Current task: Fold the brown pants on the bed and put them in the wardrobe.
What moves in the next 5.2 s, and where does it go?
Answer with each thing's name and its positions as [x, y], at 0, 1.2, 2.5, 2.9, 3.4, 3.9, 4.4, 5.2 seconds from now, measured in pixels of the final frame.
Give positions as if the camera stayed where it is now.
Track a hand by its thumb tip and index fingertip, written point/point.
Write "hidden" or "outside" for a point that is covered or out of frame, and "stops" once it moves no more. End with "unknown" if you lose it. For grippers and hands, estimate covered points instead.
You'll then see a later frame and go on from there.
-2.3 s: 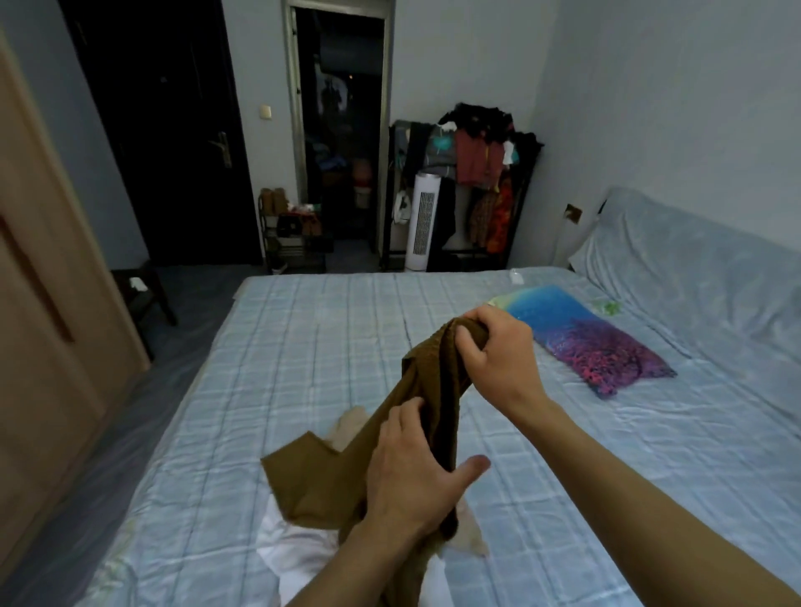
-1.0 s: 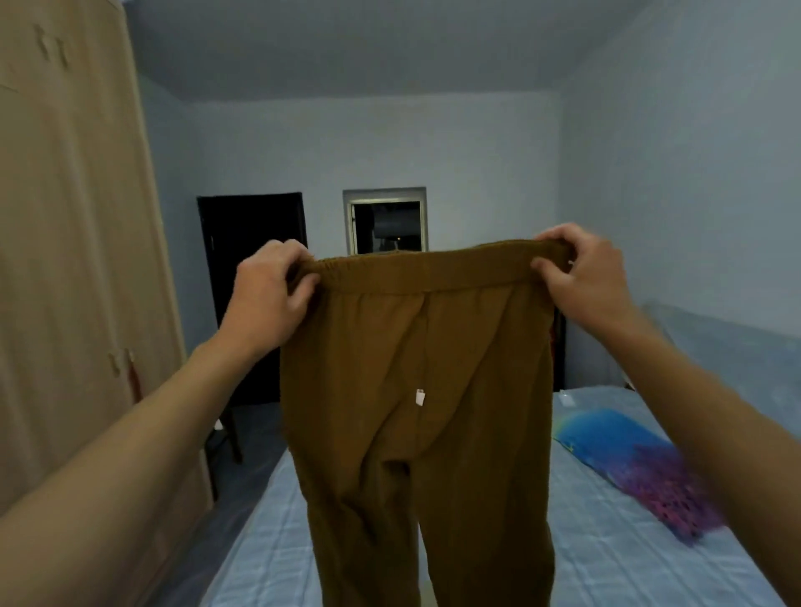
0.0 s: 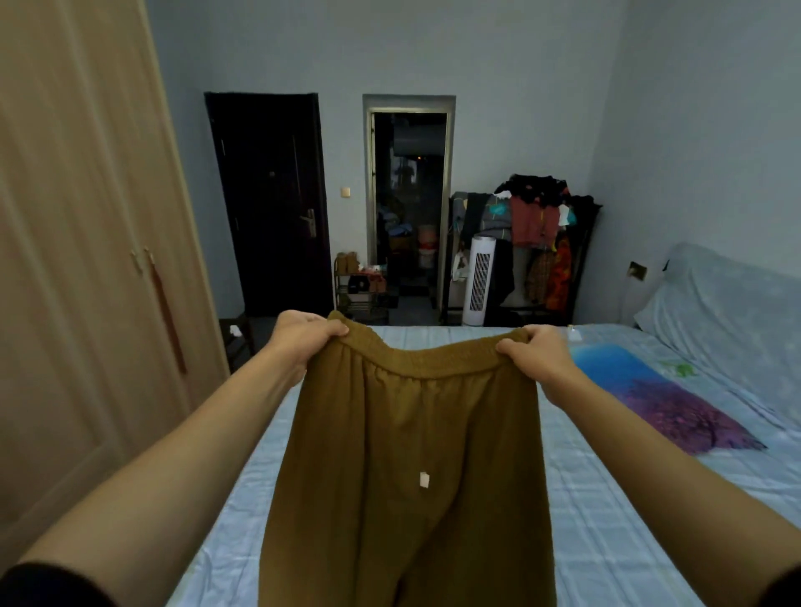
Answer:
brown pants: [411, 482] [417, 486] [657, 343] [547, 317] [523, 279] [561, 296] [574, 498] outside
left hand: [348, 327]/[344, 329] [398, 423]/[403, 364] [589, 234]/[576, 217] [524, 263]/[520, 252] [501, 232]/[495, 226] [519, 247]/[514, 238] [522, 444]/[516, 430] outside
right hand: [497, 345]/[504, 351] [459, 357]/[449, 345] [664, 244]/[657, 225] [575, 274]/[575, 260] [541, 238]/[543, 231] [571, 251]/[574, 236] [599, 451]/[594, 422] outside

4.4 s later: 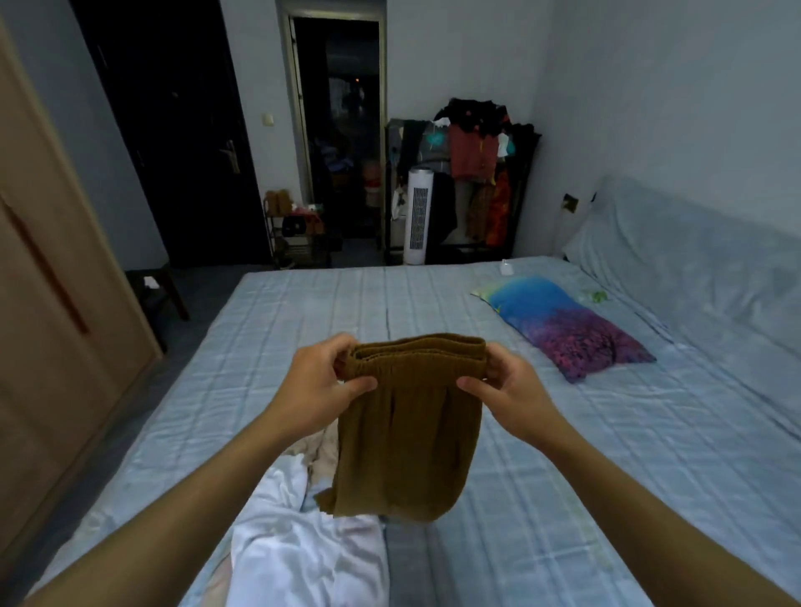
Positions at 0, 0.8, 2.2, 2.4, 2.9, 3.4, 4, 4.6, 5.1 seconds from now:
brown pants: [405, 438] outside [362, 490] [366, 484] [366, 512] [363, 534] [363, 541] [370, 488] [376, 476]
left hand: [375, 385]/[366, 370] outside [353, 443]/[353, 429] [356, 432]/[352, 422] [329, 468]/[324, 459] [320, 604]/[325, 578] outside [326, 490]/[333, 491] [360, 444]/[360, 437]
right hand: [460, 383]/[457, 355] outside [402, 446]/[406, 443] [408, 439]/[420, 431] [418, 460]/[427, 452] [401, 570]/[406, 560] outside [418, 510]/[412, 510] [416, 460]/[421, 446]

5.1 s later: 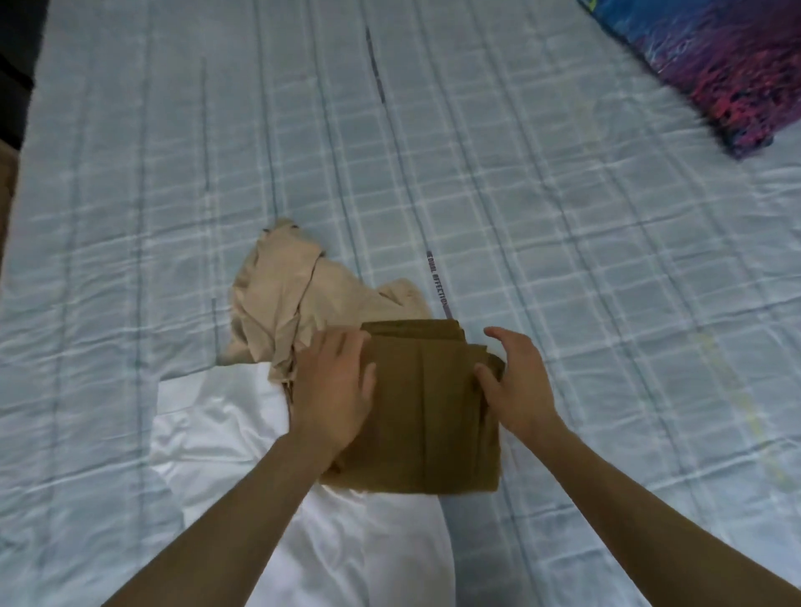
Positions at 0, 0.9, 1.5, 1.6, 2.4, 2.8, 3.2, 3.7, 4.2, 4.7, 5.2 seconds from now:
brown pants: [411, 411] [411, 403] [405, 397] [407, 435] hidden hidden hidden hidden hidden hidden hidden
left hand: [369, 360]/[366, 343] [367, 497]/[381, 432] [344, 453]/[350, 431] [322, 462]/[327, 436] unknown
right hand: [479, 365]/[484, 334] [441, 506]/[435, 449] [483, 431]/[468, 421] [487, 429]/[477, 425] unknown

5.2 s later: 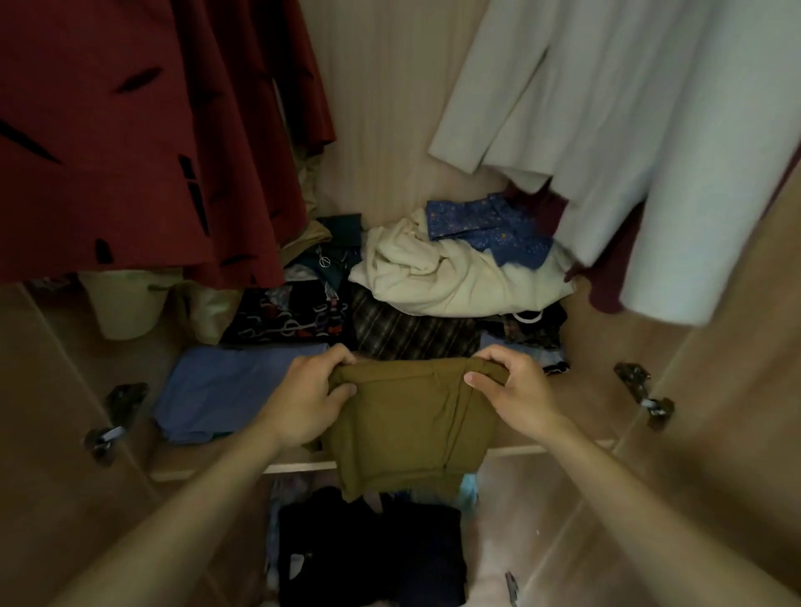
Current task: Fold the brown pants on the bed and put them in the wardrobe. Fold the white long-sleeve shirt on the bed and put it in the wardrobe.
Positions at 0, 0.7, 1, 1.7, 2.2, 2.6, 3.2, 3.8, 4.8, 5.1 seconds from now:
brown pants: [411, 423] [402, 378] [399, 381] [399, 381] [399, 381] [399, 381] hidden hidden hidden hidden
left hand: [355, 385]/[354, 379] [351, 341]/[350, 329] [379, 370]/[374, 351] [397, 379]/[383, 360] [416, 360]/[410, 348] [597, 464]/[583, 440] unknown
right hand: [466, 374]/[469, 374] [432, 334]/[435, 325] [412, 363]/[416, 340] [406, 378]/[412, 360] [445, 359]/[455, 341] [621, 478]/[648, 469] unknown

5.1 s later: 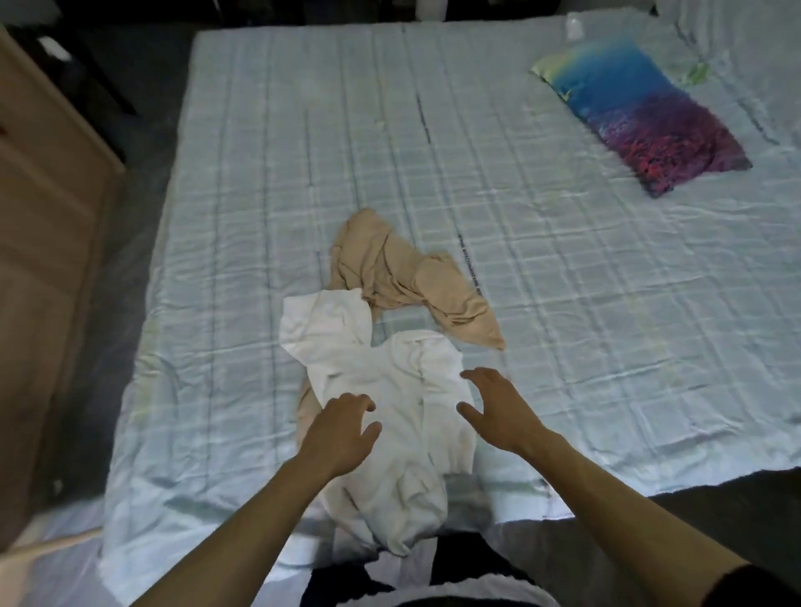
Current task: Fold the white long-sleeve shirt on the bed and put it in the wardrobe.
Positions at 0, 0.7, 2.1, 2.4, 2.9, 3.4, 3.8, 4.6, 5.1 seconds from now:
white long-sleeve shirt: [394, 419] [394, 419] [412, 384] [447, 343] [462, 287] [465, 308] [471, 294] [464, 310] [415, 311]
left hand: [380, 421]/[372, 406] [412, 527]/[385, 521] [182, 368]/[198, 360] unknown
right hand: [458, 405]/[464, 375] [440, 476]/[423, 450] [559, 178]/[575, 201] unknown

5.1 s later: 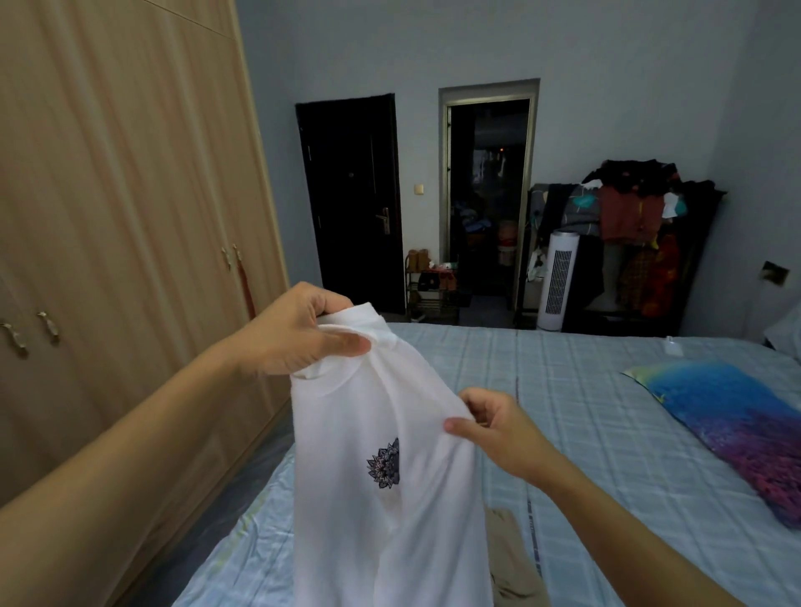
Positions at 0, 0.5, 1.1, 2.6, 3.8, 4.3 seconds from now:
white long-sleeve shirt: [390, 482] [419, 454] [404, 478] [457, 454] [492, 576] outside
left hand: [374, 346]/[361, 346] [350, 308]/[347, 288] [330, 315]/[315, 310] [431, 344]/[426, 345] outside outside
right hand: [442, 421]/[448, 420] [459, 414]/[468, 417] [488, 403]/[504, 415] [560, 418]/[569, 427] outside outside

